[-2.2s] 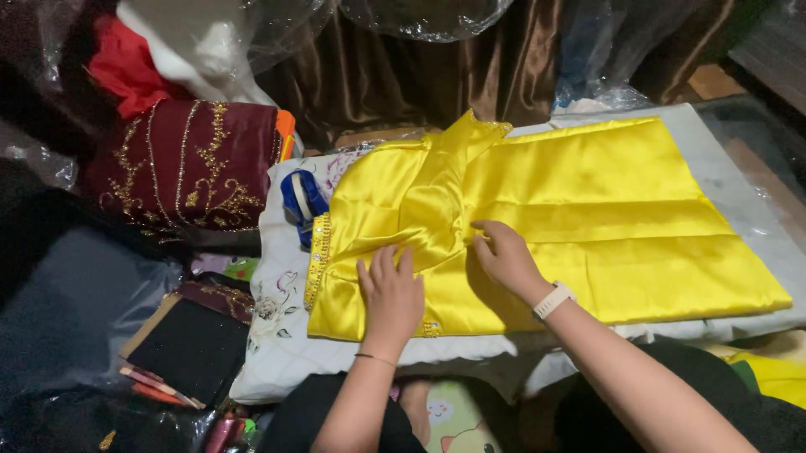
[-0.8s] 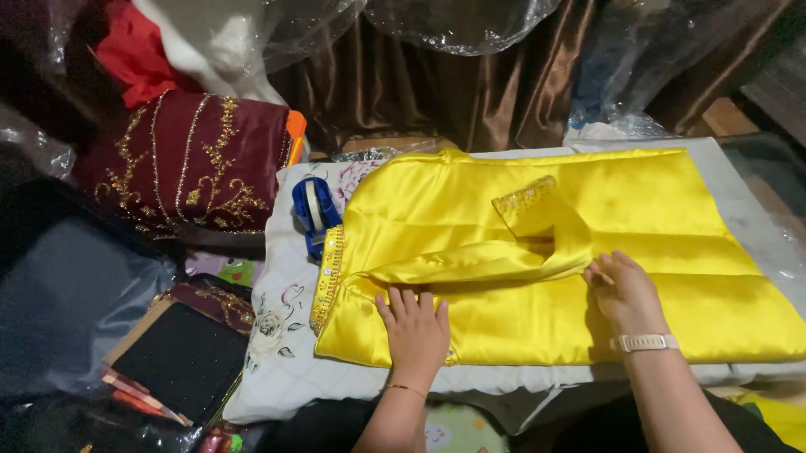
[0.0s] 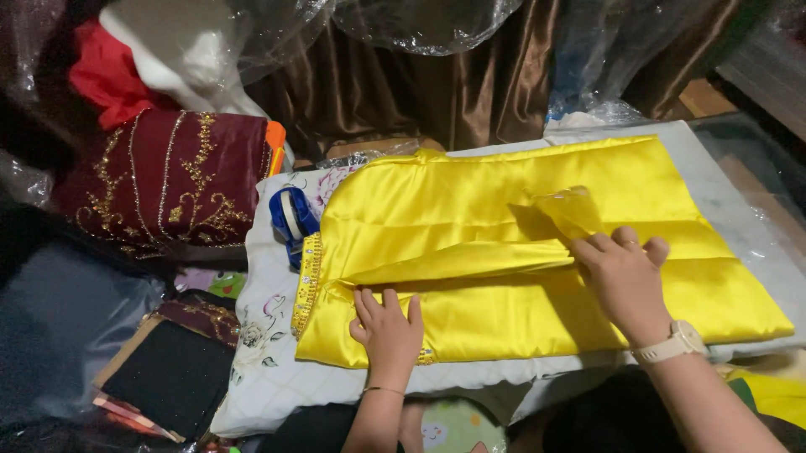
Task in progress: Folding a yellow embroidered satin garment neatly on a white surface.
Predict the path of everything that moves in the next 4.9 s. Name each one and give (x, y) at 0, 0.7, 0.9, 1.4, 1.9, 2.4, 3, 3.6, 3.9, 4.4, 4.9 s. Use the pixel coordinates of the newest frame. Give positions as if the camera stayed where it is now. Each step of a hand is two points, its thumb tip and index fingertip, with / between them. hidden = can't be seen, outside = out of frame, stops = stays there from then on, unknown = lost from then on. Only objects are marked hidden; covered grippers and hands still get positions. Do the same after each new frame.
left hand: (417, 301)/(393, 298) (411, 309)/(386, 308) (405, 306)/(375, 300) (337, 283)/(364, 286) (339, 293)/(354, 303) (362, 303)/(362, 305) (397, 308)/(387, 282) (521, 280)/(509, 240) (527, 286)/(508, 252) (524, 286)/(505, 250) (411, 293)/(390, 262)
right hand: (586, 263)/(571, 239) (639, 322)/(633, 295) (655, 306)/(653, 284) (545, 317)/(543, 286) (401, 304)/(395, 282) (435, 321)/(416, 298) (574, 321)/(540, 276) (553, 299)/(522, 252) (526, 276)/(523, 251) (608, 253)/(615, 233) (513, 273)/(513, 246)

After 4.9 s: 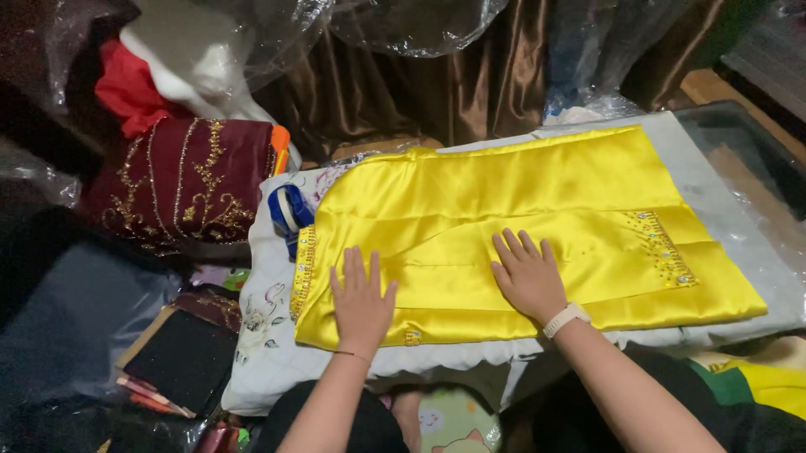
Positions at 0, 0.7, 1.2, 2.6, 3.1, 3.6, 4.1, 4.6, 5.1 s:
yellow embroidered satin garment: (510, 239) (503, 244) (503, 244) (474, 246) (469, 245) (462, 243) (453, 241) (457, 237) (476, 270)
left hand: (395, 284)/(375, 256) (327, 304)/(337, 286) (342, 288)/(344, 281) (419, 252)/(388, 236) (422, 260)/(390, 240) (423, 263)/(390, 242) (423, 260)/(389, 241) (421, 263)/(392, 256) (348, 269)/(350, 270)
right hand: (493, 264)/(494, 239) (380, 300)/(368, 276) (385, 297)/(373, 277) (417, 171)/(431, 169) (424, 166)/(432, 155) (412, 150)/(436, 159) (413, 139)/(412, 134) (444, 188)/(426, 151) (437, 337)/(432, 296)

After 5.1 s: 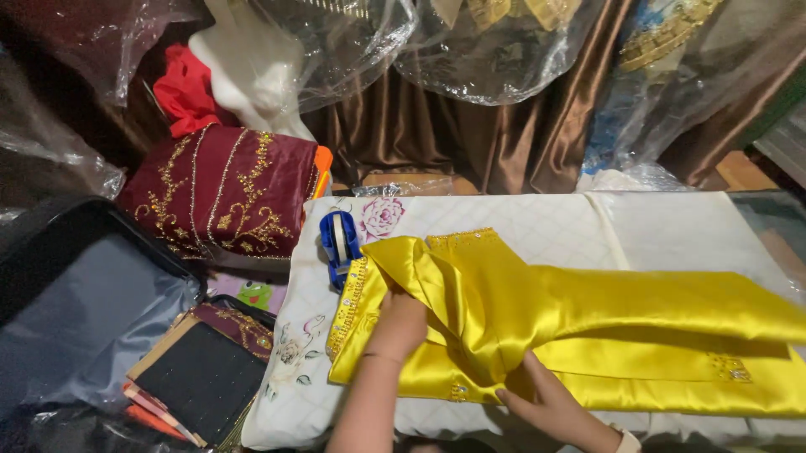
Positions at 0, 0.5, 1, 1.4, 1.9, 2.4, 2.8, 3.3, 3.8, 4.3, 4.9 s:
yellow embroidered satin garment: (554, 330) (562, 334) (540, 324) (537, 329) (546, 334) (547, 336) (547, 335) (566, 354) (563, 342) (551, 335) (547, 339)
blue tape dispenser: (340, 247) (341, 241) (343, 241) (337, 245) (322, 241) (341, 231) (343, 225) stops
left hand: (414, 307)/(413, 306) (345, 276)/(337, 267) (350, 273)/(347, 264) (342, 285)/(339, 271) (321, 271)/(315, 255) (339, 262)/(332, 246) (358, 291)/(388, 254) (336, 321)/(355, 294) (351, 273)/(344, 247) (367, 310)/(363, 293) (515, 339)/(521, 311)
right hand: (501, 396)/(499, 349) (482, 319)/(482, 314) (437, 274)/(441, 260) (454, 274)/(446, 265) (460, 283)/(450, 273) (452, 278)/(444, 269) (438, 326)/(425, 304) (453, 391)/(441, 343) (434, 381)/(421, 337) (511, 336)/(531, 350) (586, 381)/(566, 359)

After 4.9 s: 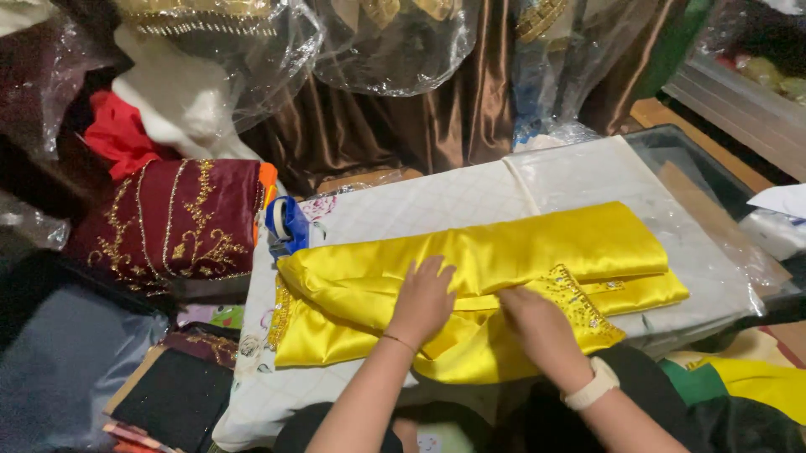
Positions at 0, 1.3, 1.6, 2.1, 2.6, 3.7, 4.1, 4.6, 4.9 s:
yellow embroidered satin garment: (476, 287) (482, 298) (489, 300) (485, 304) (470, 299) (479, 294) (470, 299) (463, 297) (466, 293)
left hand: (451, 295)/(453, 269) (514, 269)/(498, 244) (514, 271)/(499, 246) (511, 271)/(493, 245) (450, 259)/(437, 242) (315, 309)/(306, 274) (313, 312)/(307, 278) (314, 310)/(311, 295) (306, 321)/(307, 296)
right hand: (511, 313)/(493, 300) (552, 259)/(552, 235) (527, 254)/(529, 238) (562, 240)/(566, 222) (480, 257)/(479, 241) (466, 376)/(470, 334) (500, 363)/(487, 344) outside outside

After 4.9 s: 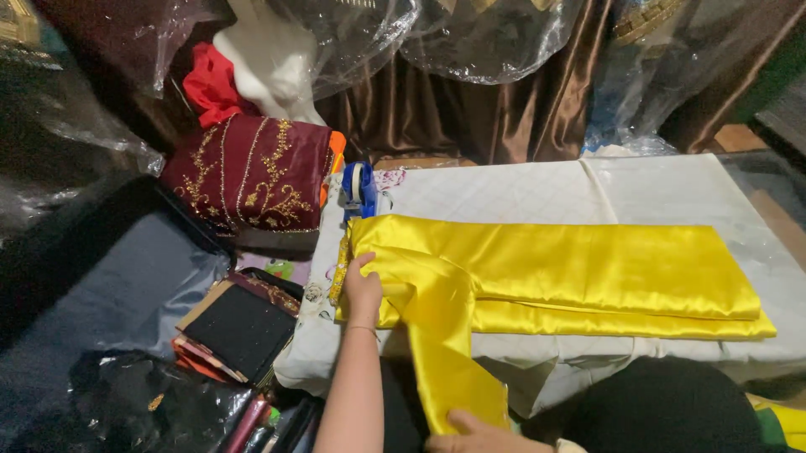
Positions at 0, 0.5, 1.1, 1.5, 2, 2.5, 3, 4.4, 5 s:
yellow embroidered satin garment: (535, 279) (542, 276) (540, 280) (531, 278) (535, 275) (544, 285) (550, 294) (539, 287) (532, 286)
left hand: (371, 280)/(374, 257) (378, 274)/(374, 255) (379, 267)/(373, 247) (381, 265)/(386, 254) (378, 249)/(374, 255) (396, 277)/(382, 263) (385, 256)/(369, 246) (439, 261)/(420, 238) (466, 256)/(455, 230)
right hand: outside/(434, 452) (457, 367)/(479, 306) (461, 384)/(465, 375) (480, 356)/(485, 342) (593, 233)/(604, 253) (576, 248)/(589, 252) (612, 234)/(630, 238) (607, 249)/(617, 223) (540, 270)/(539, 246)

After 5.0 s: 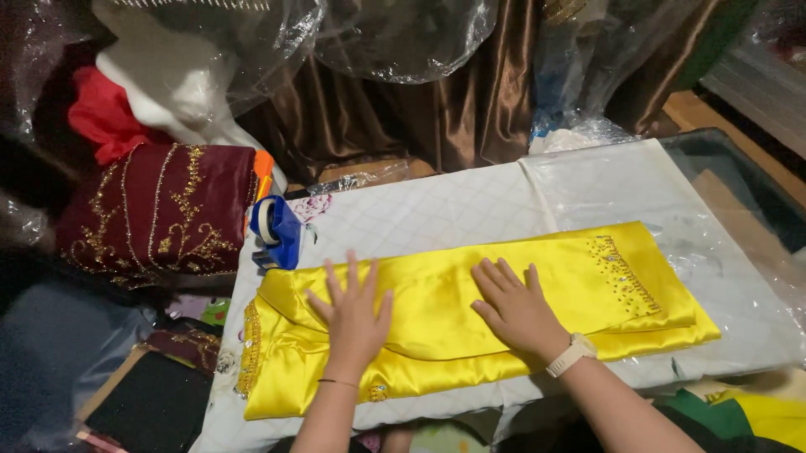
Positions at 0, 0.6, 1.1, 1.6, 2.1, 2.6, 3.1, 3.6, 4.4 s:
yellow embroidered satin garment: (466, 320) (461, 311) (475, 297) (480, 292) (470, 299) (464, 310) (473, 310) stops
left hand: (390, 295)/(376, 262) (468, 343)/(458, 297) (425, 294)/(432, 263) (426, 293)/(431, 255) (440, 302)/(423, 270) (456, 323)/(439, 278) (507, 329)/(478, 276) (510, 322)/(488, 277) (344, 309)/(324, 290)
right hand: (471, 302)/(472, 269) (477, 310)/(478, 298) (455, 359)/(449, 362) (462, 328)/(456, 302) (509, 313)/(508, 276) (585, 303)/(591, 254) (610, 256)/(607, 221) (571, 261)/(579, 237) (488, 296)/(480, 271)

